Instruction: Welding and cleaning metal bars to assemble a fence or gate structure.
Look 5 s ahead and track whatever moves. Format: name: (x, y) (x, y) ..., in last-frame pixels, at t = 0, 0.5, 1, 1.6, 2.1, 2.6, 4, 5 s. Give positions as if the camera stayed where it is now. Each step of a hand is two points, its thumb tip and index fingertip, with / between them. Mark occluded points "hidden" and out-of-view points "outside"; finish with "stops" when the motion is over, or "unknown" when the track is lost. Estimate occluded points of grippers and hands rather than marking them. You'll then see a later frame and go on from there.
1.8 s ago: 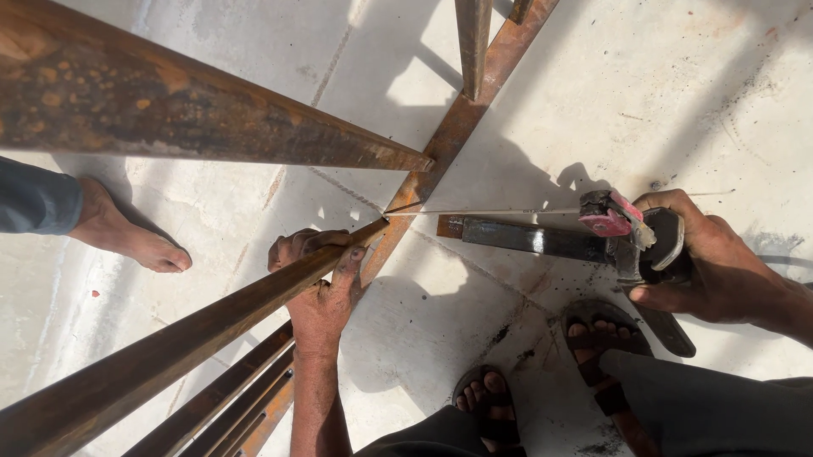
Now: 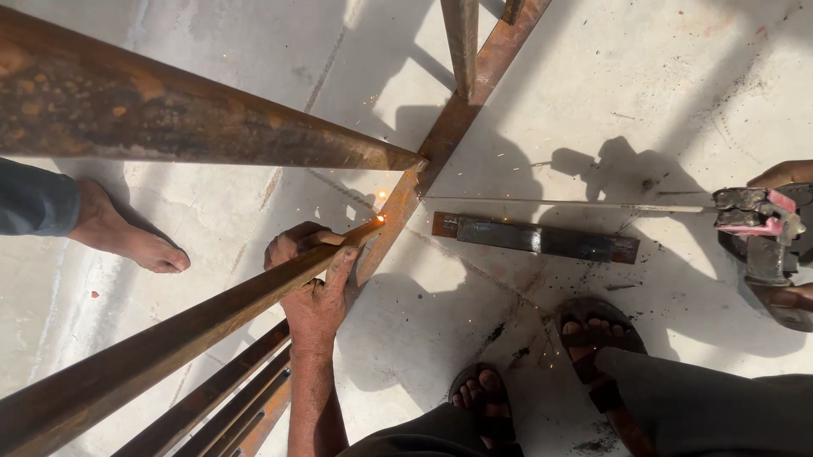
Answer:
flat metal bar with dark and yellow sides: (535, 239) (535, 239) (535, 239) (528, 240) (641, 205) (642, 207) (507, 175) (483, 194)
small metal spacer piece: hidden (368, 264) (371, 256) (428, 192) (395, 190) (390, 189) (398, 187) hidden
left hand: (359, 247)/(337, 239) (377, 271)/(347, 258) (359, 273)/(347, 246) (429, 217)/(417, 197) (409, 210)/(388, 190) (401, 210)/(387, 200) (395, 220)/(382, 197) (400, 132)/(396, 132)

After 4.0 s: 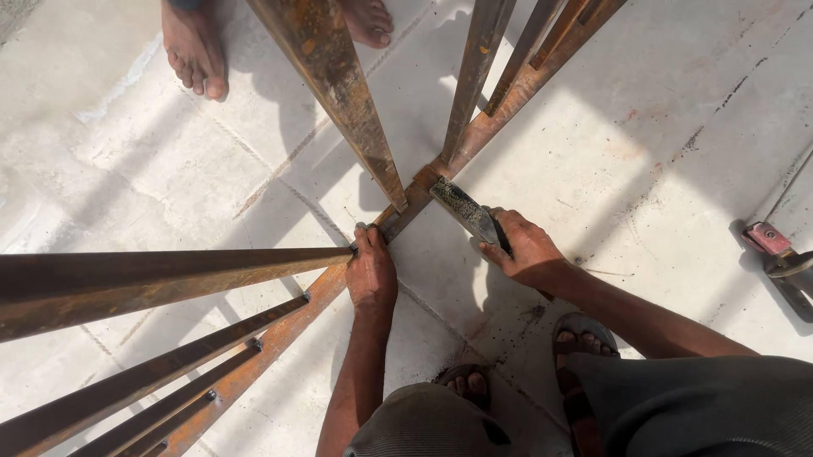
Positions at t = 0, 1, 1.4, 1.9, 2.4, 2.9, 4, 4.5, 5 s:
flat metal bar with dark and yellow sides: (484, 228) (461, 241) (456, 252) (519, 216) (488, 224) (504, 216) (508, 251) (508, 251) (512, 225)
left hand: (376, 253)/(369, 230) (416, 169)/(411, 170) (419, 173)/(412, 171) (410, 179)/(397, 187) (408, 177)/(390, 177) (405, 178)/(388, 170) (416, 175)/(399, 177) (411, 177)/(396, 187) (414, 177)/(398, 187)
right hand: (485, 248)/(488, 215) (447, 259)/(458, 223) (447, 271)/(457, 232) (515, 236)/(498, 203) (497, 239)/(485, 206) (506, 237)/(503, 202) (403, 200)/(393, 192) (465, 260)/(449, 233) (526, 223)/(504, 197)

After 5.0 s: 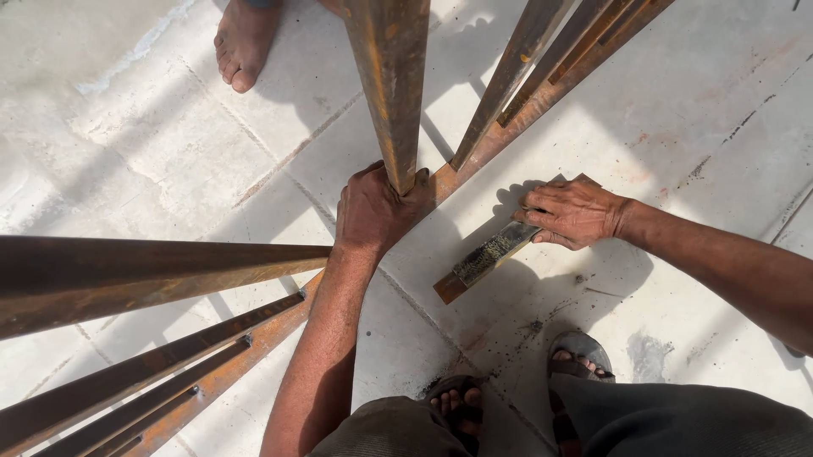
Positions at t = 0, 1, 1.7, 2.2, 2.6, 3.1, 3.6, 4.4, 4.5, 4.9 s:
flat metal bar with dark and yellow sides: (517, 237) (485, 261) (474, 276) (536, 258) (531, 245) (531, 245) (494, 270) (479, 283) (481, 286) (508, 302)
left hand: (428, 180)/(409, 189) (422, 177)/(405, 184) (425, 185)/(407, 185) (429, 186)/(404, 189) (423, 186)/(405, 190) (421, 185)/(406, 190) (419, 184)/(400, 192) (425, 189)/(405, 207) (426, 188)/(407, 201) (425, 188)/(404, 209)
right hand: (531, 237)/(510, 208) (475, 279)/(470, 274) (470, 290)/(473, 285) (449, 259)/(450, 240) (414, 214)/(407, 201) (455, 269)/(447, 212) (467, 282)/(451, 257) (443, 291)/(430, 258) (443, 289)/(430, 256) (465, 307)/(450, 275)

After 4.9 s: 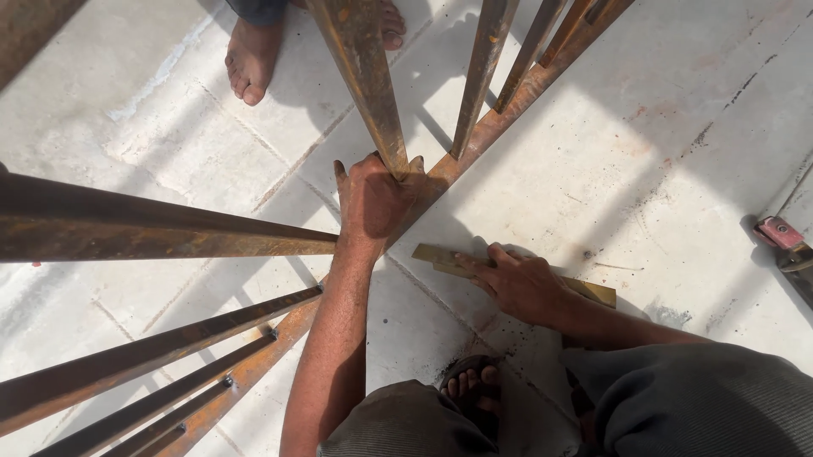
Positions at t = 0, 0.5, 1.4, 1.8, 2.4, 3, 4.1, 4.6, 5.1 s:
flat metal bar with dark and yellow sides: (514, 275) (527, 259) (527, 259) (527, 259) (527, 259) (530, 260) (536, 249) (571, 255) (557, 257)
small metal spacer piece: hidden hidden (395, 212) (397, 211) (407, 218) (450, 236) (479, 243) (444, 230) (417, 219)
left hand: (422, 167)/(405, 189) (421, 187)/(404, 176) (391, 233)/(390, 209) (395, 239)/(393, 212) (403, 237)/(405, 219) (445, 245)/(449, 237) (472, 256)/(475, 249) (408, 230)/(404, 211) (404, 228)/(398, 208)
right hand: (473, 282)/(457, 253) (419, 256)/(410, 244) (503, 297)/(493, 285) (502, 304)/(493, 296) (507, 315)/(494, 303) (519, 275)/(512, 241) (559, 285)/(552, 233) (566, 270)/(563, 243) (551, 271)/(548, 250)

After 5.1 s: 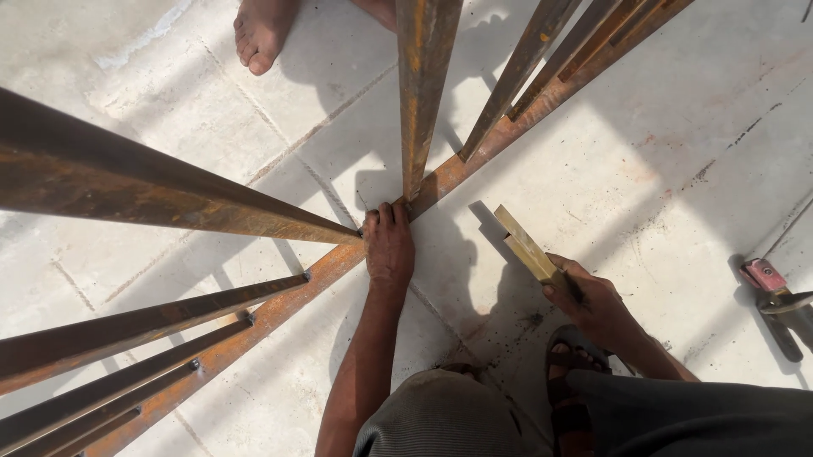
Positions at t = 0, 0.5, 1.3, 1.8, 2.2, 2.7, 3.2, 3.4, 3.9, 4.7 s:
flat metal bar with dark and yellow sides: (551, 275) (528, 245) (501, 207) (501, 210) (502, 212) (520, 216) (488, 221) (460, 233) (464, 233) (499, 244)
small metal spacer piece: (415, 222) (392, 210) (391, 209) (393, 209) (395, 204) (392, 209) (394, 210) (396, 209) (396, 208) hidden
left hand: (401, 228)/(397, 207) (388, 230)/(384, 221) (384, 226)/(386, 235) (385, 226)/(386, 233) (380, 226)/(380, 230) (380, 227)/(375, 221) (381, 228)/(376, 221) (382, 228)/(380, 227) (381, 227)/(378, 230) (439, 169)/(430, 170)
right hand: (546, 290)/(544, 268) (519, 270)/(504, 231) (487, 223)/(475, 196) (486, 229)/(475, 199) (484, 227)/(479, 194) (502, 234)/(491, 200) (478, 227)/(486, 188) (455, 235)/(462, 195) (451, 234)/(454, 191) (501, 255)/(504, 217)

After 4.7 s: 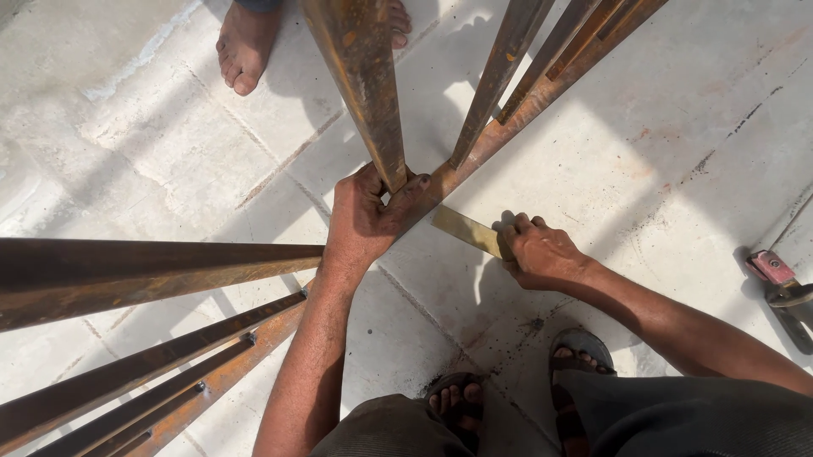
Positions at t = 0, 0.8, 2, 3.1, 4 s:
flat metal bar with dark and yellow sides: (502, 245) (504, 263) (504, 263) (501, 214) (536, 230)
right hand: (502, 260)/(503, 221) (430, 227)/(420, 190) (424, 214)/(395, 178) (489, 232)/(478, 205) (472, 225)/(459, 197)

